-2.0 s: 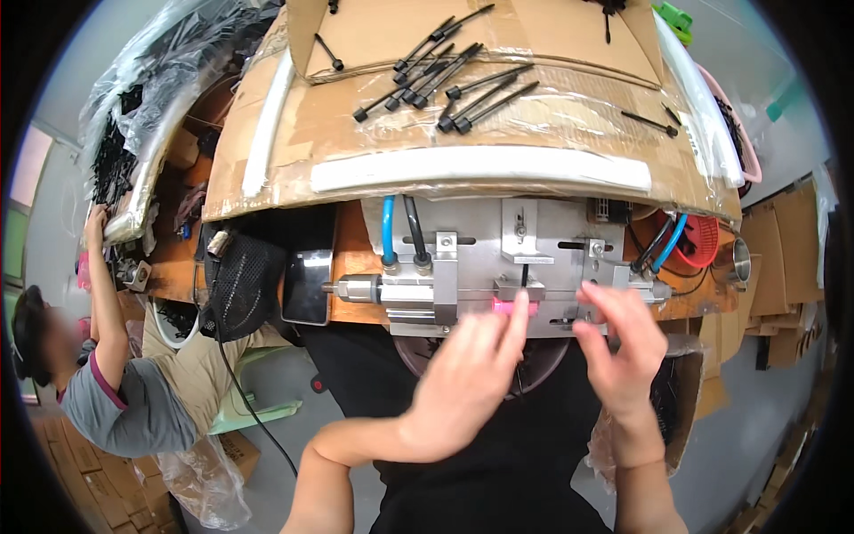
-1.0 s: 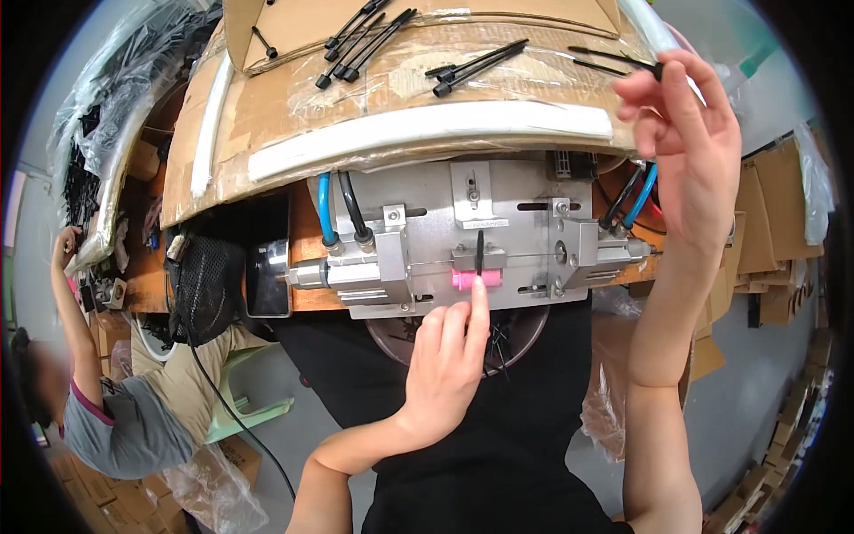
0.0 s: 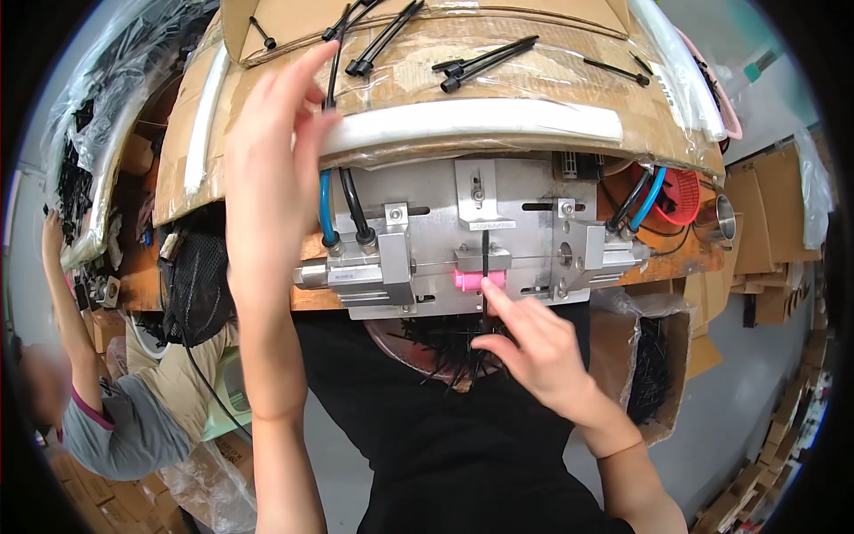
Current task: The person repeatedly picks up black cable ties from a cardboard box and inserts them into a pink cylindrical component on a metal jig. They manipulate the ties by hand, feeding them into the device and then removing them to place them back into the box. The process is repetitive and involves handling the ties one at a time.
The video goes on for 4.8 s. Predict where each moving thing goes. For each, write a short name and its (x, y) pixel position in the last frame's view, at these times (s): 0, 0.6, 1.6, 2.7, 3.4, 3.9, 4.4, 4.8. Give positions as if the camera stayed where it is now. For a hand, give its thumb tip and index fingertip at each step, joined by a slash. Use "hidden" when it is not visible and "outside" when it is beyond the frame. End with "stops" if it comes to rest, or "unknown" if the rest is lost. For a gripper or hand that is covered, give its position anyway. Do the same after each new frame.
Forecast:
black cable tie: (335, 64) (484, 257) hidden hidden hidden hidden hidden hidden
black cable tie: (487, 56) (561, 10) (484, 279) hidden hidden hidden hidden hidden
black cable tie: (486, 67) (486, 67) (486, 67) (663, 299) (661, 216) (500, 278) hidden hidden
black cable tie: (380, 36) (380, 36) (318, 104) hidden hidden hidden hidden hidden
black cable tie: (391, 37) (391, 37) (391, 37) (391, 37) (482, 256) (484, 288) hidden hidden
black cable tie: (360, 16) (360, 16) (360, 16) (360, 16) (360, 16) (360, 16) (330, 21) (383, 62)
black cable tie: outside outside outside outside outside outside outside (433, 33)
left hand: (326, 123)/(339, 50) (463, 336)/(488, 280) (341, 216)/(345, 103) (335, 136)/(349, 101) (470, 330)/(485, 273) (454, 353)/(449, 287) (311, 91)/(319, 39) (360, 87)/(360, 65)
right hand: (485, 331)/(487, 275) (560, 29)/(533, 7) (497, 335)/(502, 288) (668, 304)/(672, 297) (643, 294)/(655, 263) (489, 334)/(498, 284) (478, 142)/(447, 103) (458, 34)/(447, 24)

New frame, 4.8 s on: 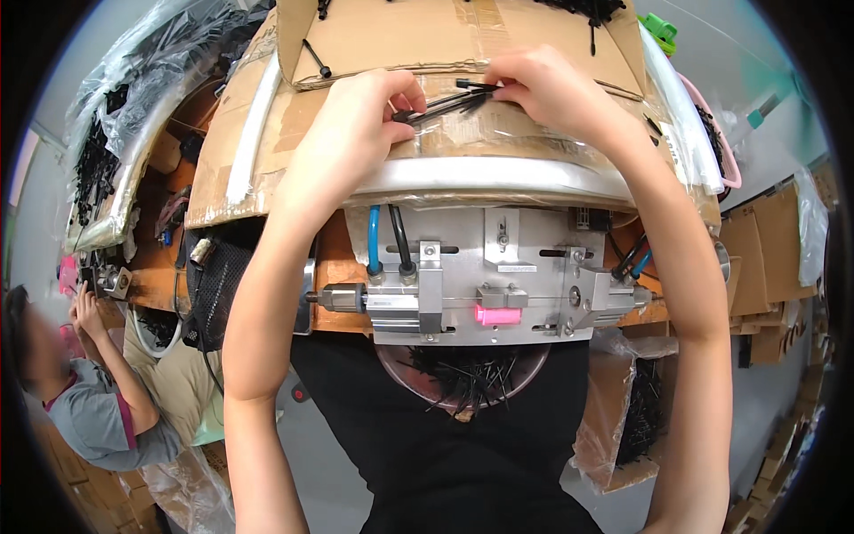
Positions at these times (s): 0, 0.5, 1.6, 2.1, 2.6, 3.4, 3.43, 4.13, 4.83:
black cable tie: (435, 107) (481, 139) hidden hidden hidden hidden hidden hidden hidden
black cable tie: (448, 109) (448, 109) (445, 121) (497, 291) hidden hidden hidden hidden hidden
black cable tie: (480, 85) hidden (497, 307) hidden hidden hidden hidden hidden hidden
black cable tie: (316, 59) (316, 59) (316, 59) (316, 59) (312, 55) (507, 290) (508, 291) hidden hidden
black cable tie: hidden hidden hidden hidden hidden (681, 188) (685, 201) (502, 315) hidden
black cable tie: (635, 131) (635, 131) (635, 131) (635, 131) (635, 131) (635, 131) (635, 131) (635, 131) (649, 103)
left hand: (409, 127)/(412, 105) (431, 259)/(465, 191) (417, 172)/(441, 145) (500, 362)/(507, 312) (327, 83)/(328, 59) (480, 366)/(505, 314) (480, 367)/(506, 315) (441, 379)/(454, 323) (470, 122)/(465, 106)
right hand: (499, 86)/(490, 76) (684, 184)/(691, 149) (494, 368)/(498, 320) (574, 355)/(597, 311) (640, 49)/(631, 33) (676, 228)/(671, 195) (675, 244)/(677, 209) (495, 360)/(502, 318) (652, 116)/(660, 114)

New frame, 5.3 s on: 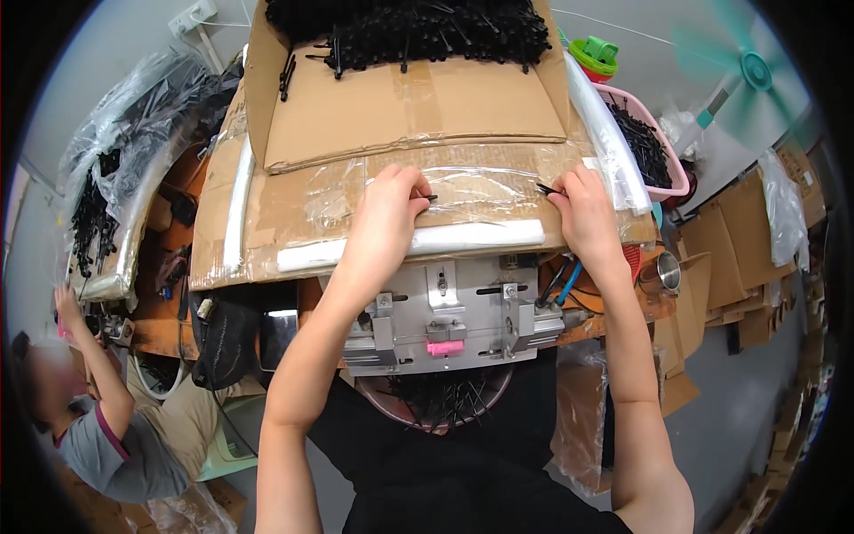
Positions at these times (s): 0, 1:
left hand: (424, 203)/(421, 195) (364, 167)/(365, 133)
right hand: (551, 196)/(557, 189) (644, 105)/(647, 100)

